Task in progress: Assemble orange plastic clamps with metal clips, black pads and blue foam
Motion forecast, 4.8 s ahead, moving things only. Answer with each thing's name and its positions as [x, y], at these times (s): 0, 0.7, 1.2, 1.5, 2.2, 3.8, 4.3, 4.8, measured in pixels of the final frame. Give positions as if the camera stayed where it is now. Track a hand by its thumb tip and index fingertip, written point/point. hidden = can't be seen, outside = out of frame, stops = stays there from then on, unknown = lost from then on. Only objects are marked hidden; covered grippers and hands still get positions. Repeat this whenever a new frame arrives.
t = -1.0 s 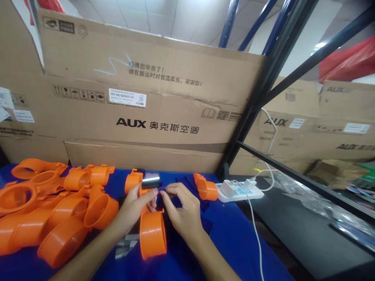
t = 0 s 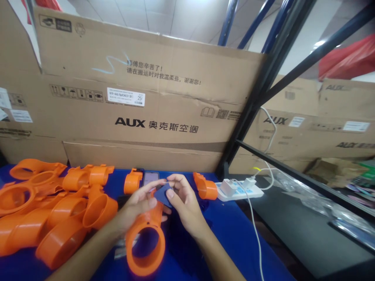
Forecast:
orange plastic ring clamp: [146, 238] [136, 227] [138, 228] [137, 228] [136, 225] [150, 217] [161, 207] [157, 196]
small blue piece: [163, 194] [141, 179] [143, 180] [143, 179] [143, 178] [145, 181] [146, 183] [141, 185]
blue foam sheet: hidden hidden hidden [170, 207] [166, 196] [173, 185] [168, 187] [167, 187]
left hand: [160, 199]/[165, 181] [141, 177]/[152, 173] [143, 177]/[152, 169] [143, 177]/[151, 170] [141, 176]/[150, 169] [144, 179]/[153, 175] [149, 184]/[146, 172] [144, 185]/[143, 167]
right hand: [168, 189]/[168, 180] [160, 210]/[163, 212] [155, 218]/[160, 217] [161, 203]/[165, 207] [171, 184]/[175, 189] [172, 189]/[170, 174] [168, 191]/[163, 178] [164, 194]/[167, 174]

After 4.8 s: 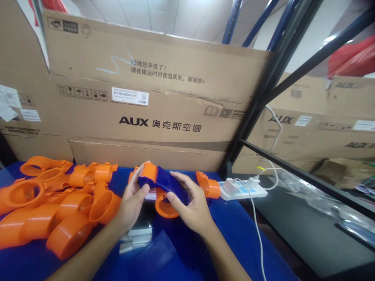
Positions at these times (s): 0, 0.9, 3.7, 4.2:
orange plastic ring clamp: [161, 194] [155, 181] [119, 178] [119, 178]
orange plastic ring clamp: [105, 205] [105, 205] [107, 215] [110, 202]
blue foam sheet: [171, 184] [160, 190] hidden hidden
left hand: [148, 182]/[147, 165] [146, 180]/[144, 168] [109, 226]/[128, 201] [111, 209]/[127, 183]

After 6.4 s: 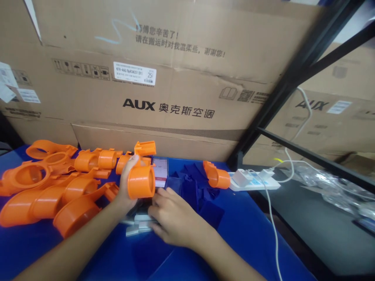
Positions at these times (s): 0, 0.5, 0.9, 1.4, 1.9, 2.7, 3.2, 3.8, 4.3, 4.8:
orange plastic ring clamp: hidden hidden hidden [153, 193] [162, 210] [162, 214] [161, 213] [162, 214] [164, 219] [165, 220]
silver metal clip: hidden hidden [150, 220] [185, 164] [189, 165] [186, 169] [188, 170] [187, 172] [190, 177] [190, 180]
right hand: [150, 225]/[156, 219] [146, 230]/[148, 224] [154, 221]/[154, 225] [186, 168]/[184, 165] [187, 166]/[186, 167] [183, 169]/[185, 174] [185, 169]/[185, 173] [184, 171]/[185, 177] [186, 177]/[190, 186] [185, 179]/[190, 189]

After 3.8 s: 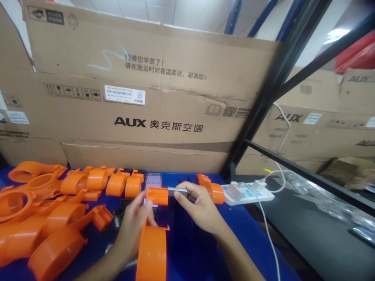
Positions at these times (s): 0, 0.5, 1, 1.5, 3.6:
orange plastic ring clamp: [152, 242] [154, 248] [155, 250] [147, 249] [148, 242]
silver metal clip: [178, 191] [180, 197] [181, 200] [182, 201] [157, 187]
left hand: [153, 197]/[155, 200] [155, 202]/[158, 202] [154, 203]/[155, 215] [155, 200]/[158, 205] [149, 194]/[149, 200]
right hand: [174, 190]/[176, 196] [176, 197]/[181, 207] [175, 199]/[181, 209] [176, 201]/[183, 211] [188, 181]/[181, 181]

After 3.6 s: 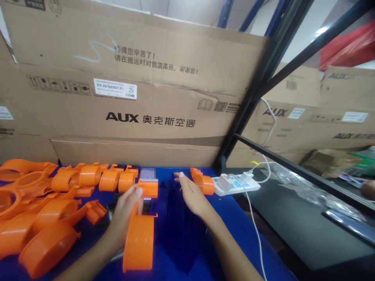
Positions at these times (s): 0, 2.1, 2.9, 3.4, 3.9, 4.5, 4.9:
orange plastic ring clamp: [140, 232] [140, 227] [147, 238] [137, 238] [138, 243] [140, 244] [144, 241]
black pad: hidden [164, 179] [152, 188] [143, 187] [144, 191] stops
small blue piece: hidden hidden hidden hidden hidden [175, 182] [165, 185]
left hand: [141, 187]/[142, 193] [137, 184]/[138, 190] [148, 192]/[149, 195] [143, 190]/[140, 210] [147, 193]/[144, 213] [150, 197]/[145, 202] [150, 196]/[148, 200]
right hand: [180, 173]/[174, 174] [169, 183]/[169, 176] [162, 193]/[156, 187] [181, 174]/[178, 166] [173, 176]/[169, 189] [179, 174]/[174, 183] [166, 186]/[164, 177]

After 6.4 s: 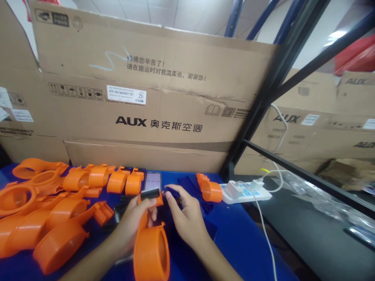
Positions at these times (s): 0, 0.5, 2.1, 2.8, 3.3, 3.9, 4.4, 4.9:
orange plastic ring clamp: [151, 244] [152, 245] [151, 248] [146, 254] [139, 227] [143, 232] [155, 236] [149, 244]
small blue piece: [170, 193] [164, 193] [164, 196] [161, 205] [140, 182] [145, 186] [148, 191] [148, 196]
blue foam sheet: hidden hidden hidden hidden hidden [185, 191] [174, 187] [171, 193]
left hand: [155, 198]/[154, 203] [155, 198]/[154, 201] [157, 198]/[158, 188] [161, 206]/[164, 194] [140, 179]/[151, 185] [144, 182]/[157, 187] [147, 188]/[160, 192] [147, 192]/[157, 188]
right hand: [168, 193]/[165, 185] [168, 194]/[164, 188] [170, 195]/[165, 186] [163, 200]/[171, 196] [200, 176]/[193, 177] [190, 180]/[188, 185] [192, 179]/[195, 178] [167, 204]/[172, 179]

